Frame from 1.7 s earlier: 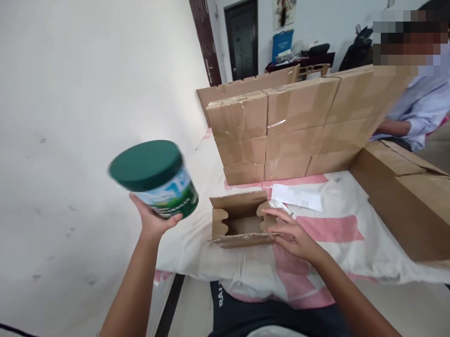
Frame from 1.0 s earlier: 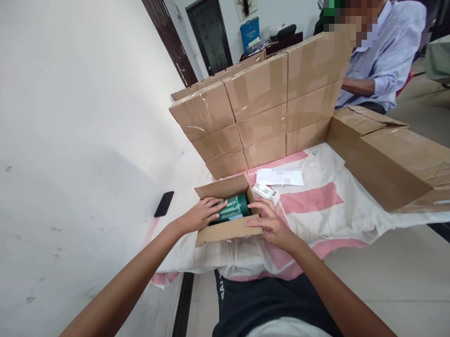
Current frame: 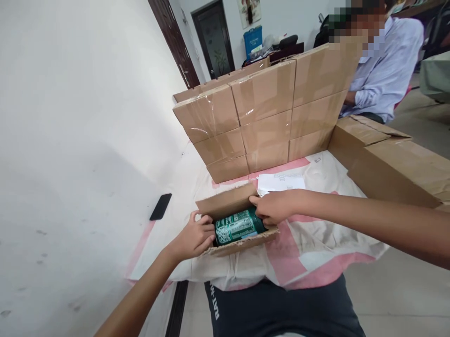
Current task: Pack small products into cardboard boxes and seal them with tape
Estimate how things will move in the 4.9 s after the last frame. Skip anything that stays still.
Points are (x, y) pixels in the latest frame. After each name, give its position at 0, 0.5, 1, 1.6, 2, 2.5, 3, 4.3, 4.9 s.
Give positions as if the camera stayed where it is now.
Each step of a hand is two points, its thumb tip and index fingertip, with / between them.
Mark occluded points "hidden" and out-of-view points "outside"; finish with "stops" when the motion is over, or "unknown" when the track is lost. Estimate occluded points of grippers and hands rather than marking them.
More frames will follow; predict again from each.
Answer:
small cardboard box: (236, 223) (239, 264) (250, 267) (247, 248) (236, 236) (217, 207) stops
left hand: (214, 237)/(211, 244) (199, 276)/(207, 275) (188, 284)/(196, 267) (218, 261)/(215, 235) (239, 271)/(241, 238) (244, 228)/(254, 218) (282, 201)/(266, 184) (265, 196)/(262, 191) (267, 197)/(271, 196)
right hand: (266, 223)/(271, 224) (277, 244)/(285, 242) (265, 234)/(267, 232) (280, 231)/(271, 191) (268, 208)/(263, 198) (272, 188)/(273, 199) (269, 194)/(276, 202) (295, 201)/(317, 212) (284, 197)/(300, 208)

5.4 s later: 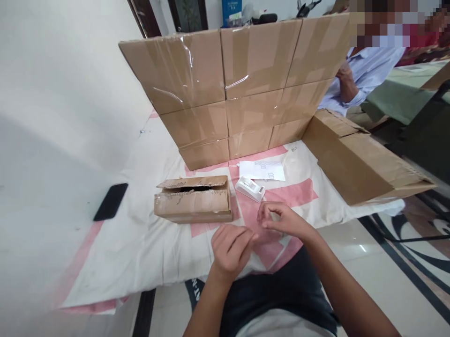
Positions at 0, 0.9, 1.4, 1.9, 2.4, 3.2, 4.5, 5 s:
white tape dispenser: (250, 189) (250, 189) (250, 189) (250, 189) (250, 189) (262, 192) stops
left hand: (252, 232)/(255, 232) (185, 206)/(183, 192) (191, 207)/(185, 189) (196, 190)/(196, 183) (178, 192)/(179, 179) (261, 186)/(256, 178) (256, 187)/(255, 185) (250, 179)/(246, 178)
right hand: (258, 222)/(269, 221) (210, 214)/(207, 187) (209, 213)/(208, 188) (209, 214)/(208, 193) (218, 223)/(219, 190) (267, 200)/(265, 188) (264, 198)/(263, 189) (263, 196)/(263, 188)

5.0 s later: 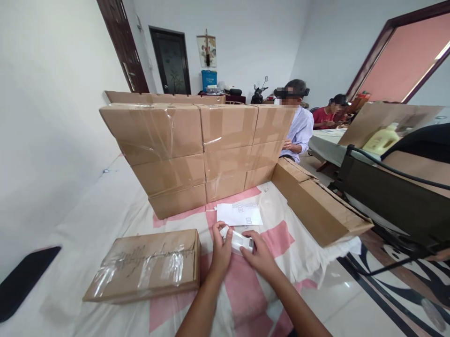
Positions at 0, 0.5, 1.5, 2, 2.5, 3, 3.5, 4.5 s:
empty tape core ring: (224, 231) (217, 229) (214, 225) (214, 226) hidden hidden hidden (233, 261)
small white dispenser spool: (224, 231) (217, 229) (214, 225) (214, 226) hidden hidden hidden (218, 227)
left hand: (227, 227)/(224, 225) (217, 225)/(219, 229) stops
right hand: (243, 246)/(241, 235) (242, 246)/(241, 236) (243, 248)/(242, 238) (243, 248)/(242, 238) (245, 247)/(242, 238) (240, 254)/(237, 242) (244, 249)/(238, 246) (239, 280)/(233, 260)

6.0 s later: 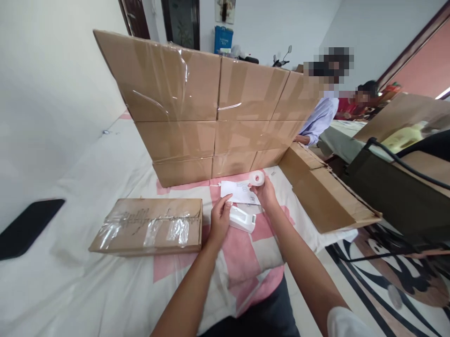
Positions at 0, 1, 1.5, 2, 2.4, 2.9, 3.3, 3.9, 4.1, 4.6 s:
clear tape roll: (257, 178) (236, 190) (240, 202) (243, 205) (241, 203) (240, 201) (239, 202) (239, 205) (238, 204) (235, 202)
left hand: (229, 201)/(232, 196) (228, 200)/(224, 195) (234, 205)/(235, 197) (243, 210)/(243, 207) (241, 210)/(240, 205) (243, 211)/(241, 205) (242, 212)/(242, 206) (244, 214)/(242, 207) (243, 213)/(240, 206) (242, 212)/(235, 198)
right hand: (265, 172)/(257, 180) (241, 185)/(235, 193) (240, 198)/(227, 195) (245, 195)/(234, 196) (241, 192)/(232, 195) (239, 186)/(233, 193) (239, 186)/(229, 198) stops

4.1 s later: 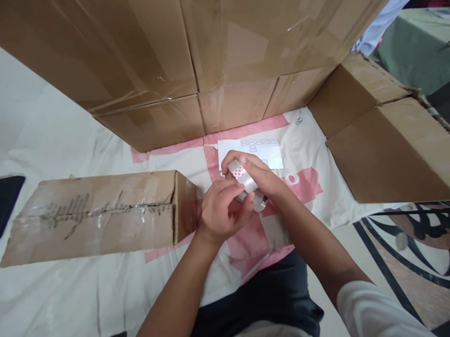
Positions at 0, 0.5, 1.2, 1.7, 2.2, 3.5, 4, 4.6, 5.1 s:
clear tape roll: (243, 176) (237, 173) (239, 172) (240, 173) (239, 168) (232, 182) (234, 185) (231, 175) (232, 178)
left hand: (251, 194)/(245, 186) (247, 190)/(233, 172) (242, 188)/(246, 193) (239, 187)/(249, 194) (237, 184)/(239, 175) (252, 188)/(231, 187) (262, 202)/(230, 188) (249, 187)/(229, 191) (253, 192)/(231, 189)
right hand: (239, 153)/(226, 174) (238, 152)/(228, 173) (242, 161)/(219, 161) (245, 164)/(221, 162) (242, 164)/(226, 156) (233, 167)/(229, 179) (235, 159)/(233, 181) (237, 154)/(231, 178) (239, 155)/(233, 178)

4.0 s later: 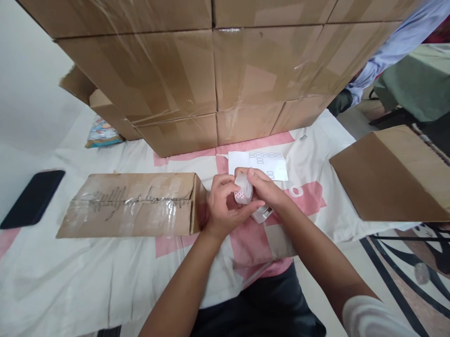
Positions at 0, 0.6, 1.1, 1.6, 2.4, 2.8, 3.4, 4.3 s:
clear tape roll: (243, 189) (241, 181) (242, 184) (242, 179) (239, 175) (237, 180) (233, 183) (235, 176)
left hand: (267, 206)/(240, 191) (256, 192)/(239, 195) (260, 197)/(240, 192) (257, 197)/(243, 191) (236, 188)/(234, 180) (232, 192)/(235, 179) (229, 190)/(224, 176) (241, 188)/(236, 188)
right hand: (246, 168)/(242, 187) (248, 163)/(241, 184) (249, 164)/(242, 184) (250, 161)/(242, 179) (242, 188)/(239, 176) (242, 198)/(228, 184) (237, 201)/(228, 188) (232, 191)/(233, 186)

